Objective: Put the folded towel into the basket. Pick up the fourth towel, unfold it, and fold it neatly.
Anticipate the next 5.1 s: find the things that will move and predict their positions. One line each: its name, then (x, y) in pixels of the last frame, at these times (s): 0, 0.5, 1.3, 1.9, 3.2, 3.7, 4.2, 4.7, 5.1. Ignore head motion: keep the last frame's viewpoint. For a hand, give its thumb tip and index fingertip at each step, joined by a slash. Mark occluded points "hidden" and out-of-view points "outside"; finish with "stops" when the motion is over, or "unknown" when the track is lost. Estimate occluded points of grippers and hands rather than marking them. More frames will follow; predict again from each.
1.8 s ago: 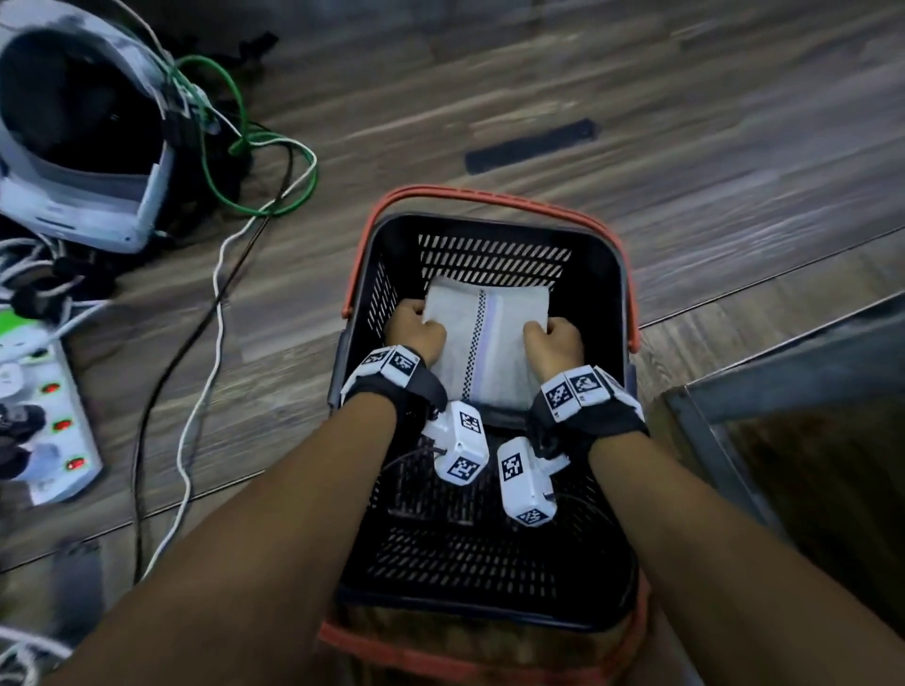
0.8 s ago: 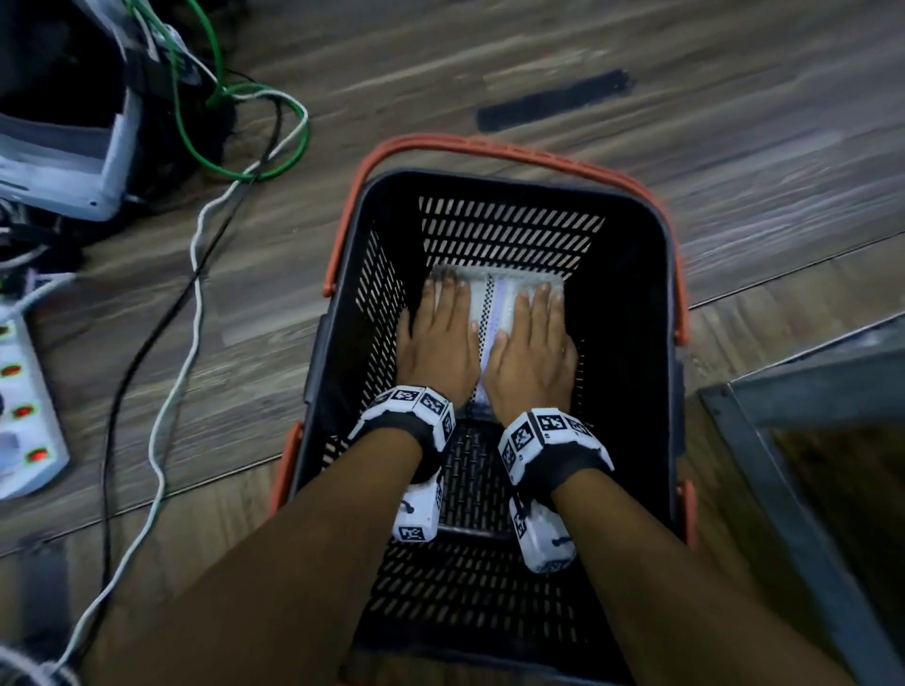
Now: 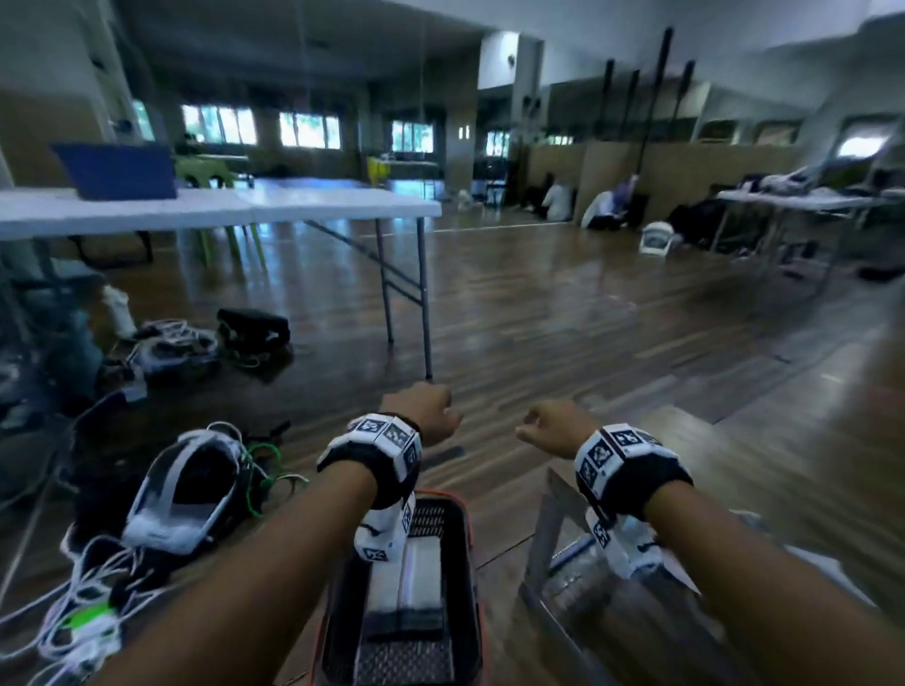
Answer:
white towel with checkered stripe: (809, 569) (809, 569) (710, 573) (749, 543) outside outside outside (832, 665) (818, 669)
left hand: (462, 409)/(444, 414) (633, 448)/(605, 446) (697, 532)/(685, 519) (748, 442)/(754, 440) outside outside (865, 211)/(875, 199) (751, 516)/(748, 515) (711, 568)/(721, 570)
right hand: (519, 430)/(533, 435) (769, 491)/(778, 489) (754, 522)/(736, 500) (835, 469)/(843, 478) unknown

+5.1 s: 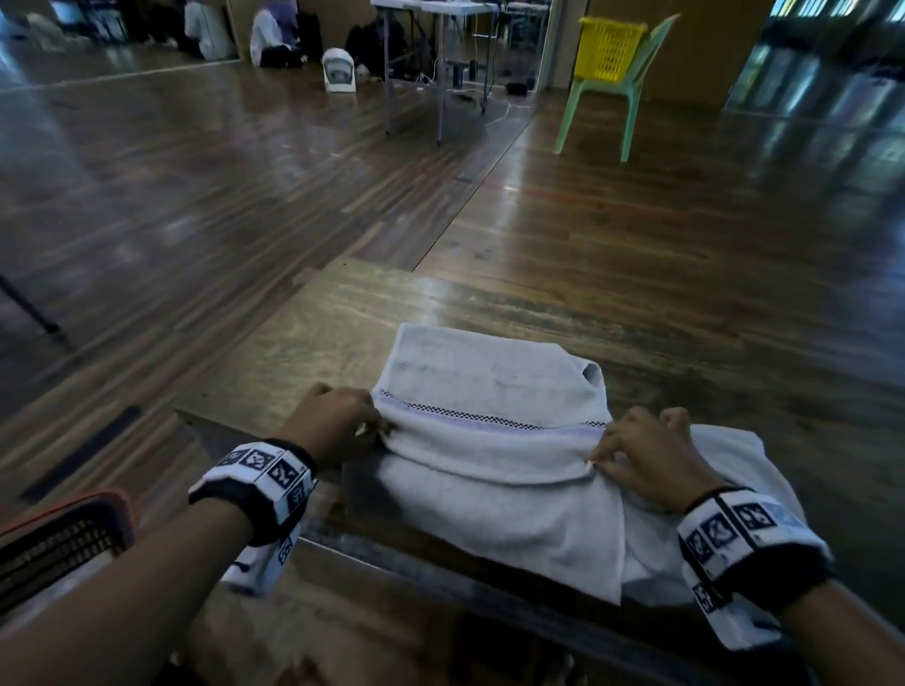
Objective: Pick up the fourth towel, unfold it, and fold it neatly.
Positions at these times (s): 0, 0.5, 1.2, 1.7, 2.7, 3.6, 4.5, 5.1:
white towel with checkered stripe: (495, 446) (500, 408) (496, 416) (498, 417) (508, 414) (633, 564) (509, 413) (499, 462)
left hand: (376, 432)/(389, 425) (394, 394)/(399, 388) (355, 479)/(368, 470) (364, 511)/(373, 477) (359, 393)/(359, 390) (247, 260)/(306, 252) (353, 277)/(351, 267) (347, 470)/(354, 462)
right hand: (592, 455)/(585, 464) (624, 400)/(614, 403) (625, 488)/(611, 478) (609, 504)/(608, 487) (693, 440)/(682, 421) outside (707, 320)/(702, 315) (626, 560)/(621, 552)

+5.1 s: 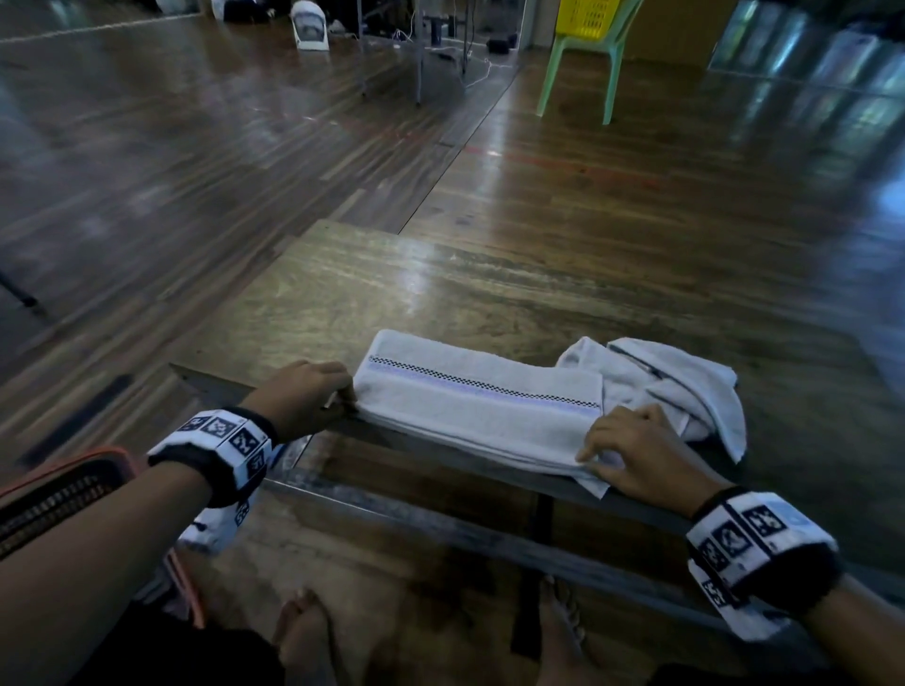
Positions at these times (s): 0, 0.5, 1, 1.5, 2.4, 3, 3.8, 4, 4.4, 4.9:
white towel with checkered stripe: (478, 400) (487, 379) (485, 382) (477, 401) (471, 411) (453, 399) (399, 357) (397, 360) (429, 363) (482, 387)
left hand: (339, 413)/(346, 406) (362, 401)/(372, 393) (353, 428)/(363, 413) (332, 306)/(338, 316) (402, 344)/(400, 343) (448, 388)/(438, 356) (456, 432)/(450, 416) (464, 475)/(462, 431) (470, 448)/(470, 435) (435, 373)/(424, 373)
right hand: (591, 479)/(586, 472) (599, 429)/(591, 417) (613, 423)/(602, 411) (637, 339)/(624, 342) (535, 361)/(529, 372) (469, 392)/(478, 360) (513, 364)/(514, 373) (508, 371)/(512, 377) (534, 355)/(536, 351) (536, 335)/(529, 320)

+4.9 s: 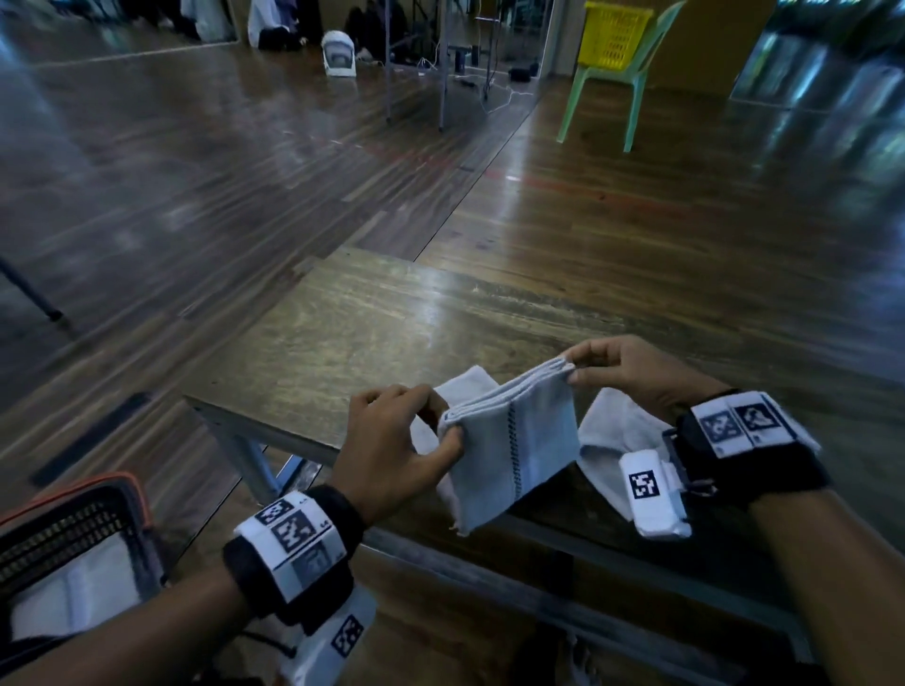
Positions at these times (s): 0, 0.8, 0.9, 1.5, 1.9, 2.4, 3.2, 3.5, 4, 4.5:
white towel with checkered stripe: (509, 441) (472, 437) (473, 437) (470, 448) (471, 448) (469, 444) (466, 440) (467, 441) (459, 454) (478, 465)
left hand: (460, 428)/(448, 427) (400, 407)/(392, 401) (399, 405)/(395, 400) (416, 386)/(413, 386) (433, 389)/(436, 378) (460, 429)/(449, 390) (395, 403)/(381, 434) (412, 431)/(383, 451) (411, 432)/(404, 447) (372, 420)/(376, 433)
right hand: (567, 384)/(560, 368) (483, 370)/(475, 360) (489, 372)/(477, 367) (513, 389)/(513, 390) (509, 390)/(508, 391) (487, 428)/(494, 392) (524, 397)/(528, 423) (506, 421)/(527, 438) (511, 436)/(508, 429) (599, 397)/(575, 412)

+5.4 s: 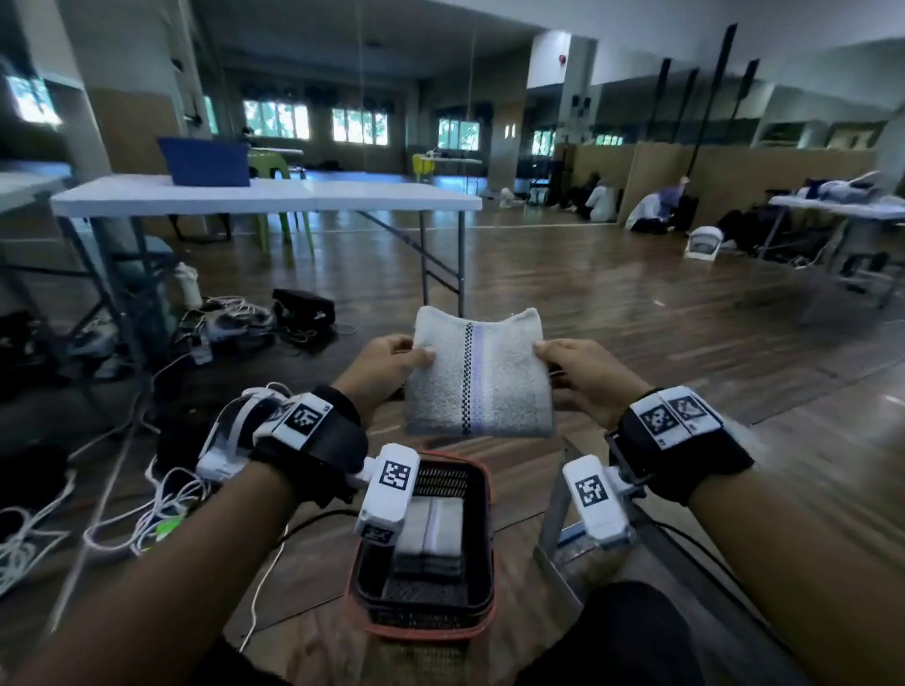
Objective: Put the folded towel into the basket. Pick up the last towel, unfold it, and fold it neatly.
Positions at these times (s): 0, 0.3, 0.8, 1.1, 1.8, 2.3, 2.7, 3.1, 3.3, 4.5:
white towel with checkered stripe: (478, 375) (421, 487) (428, 521) (430, 514) (430, 524) (432, 519) (432, 519) (432, 519) (432, 519) hidden
left hand: (432, 351)/(434, 350) (386, 471)/(392, 472) (407, 509)/(408, 520) (405, 509)/(407, 508) (418, 515)/(413, 498) (416, 531)/(409, 536) (429, 421)/(421, 425) (574, 379)/(557, 376) (703, 417)/(679, 407) outside
right hand: (533, 346)/(524, 356) (459, 473)/(456, 476) (453, 512)/(452, 525) (456, 504)/(455, 507) (441, 519)/(452, 501) (443, 533)/(447, 538) (517, 444)/(531, 454) (691, 415)/(701, 423) (836, 482)/(845, 496) outside

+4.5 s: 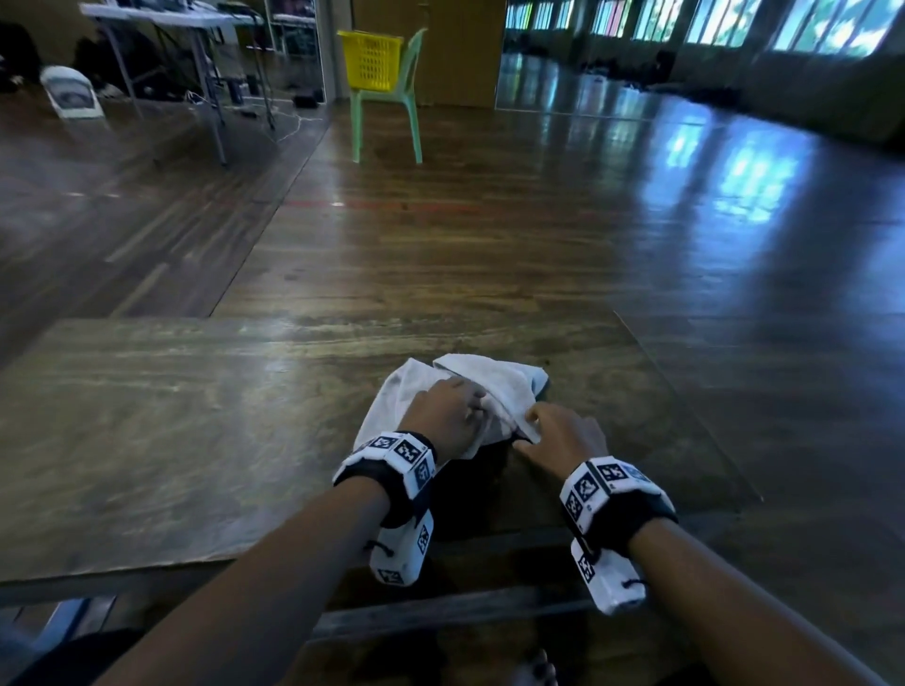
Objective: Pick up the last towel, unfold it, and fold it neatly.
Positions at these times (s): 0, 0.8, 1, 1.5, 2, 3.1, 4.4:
white towel with checkered stripe: (460, 400) (484, 407) (475, 408) (631, 290) hidden hidden (361, 471)
left hand: (478, 409)/(482, 403) (444, 343)/(445, 345) (419, 343)/(416, 348) outside/(251, 8) unknown
right hand: (518, 440)/(528, 421) (610, 326)/(615, 336) (632, 320)/(636, 324) outside unknown

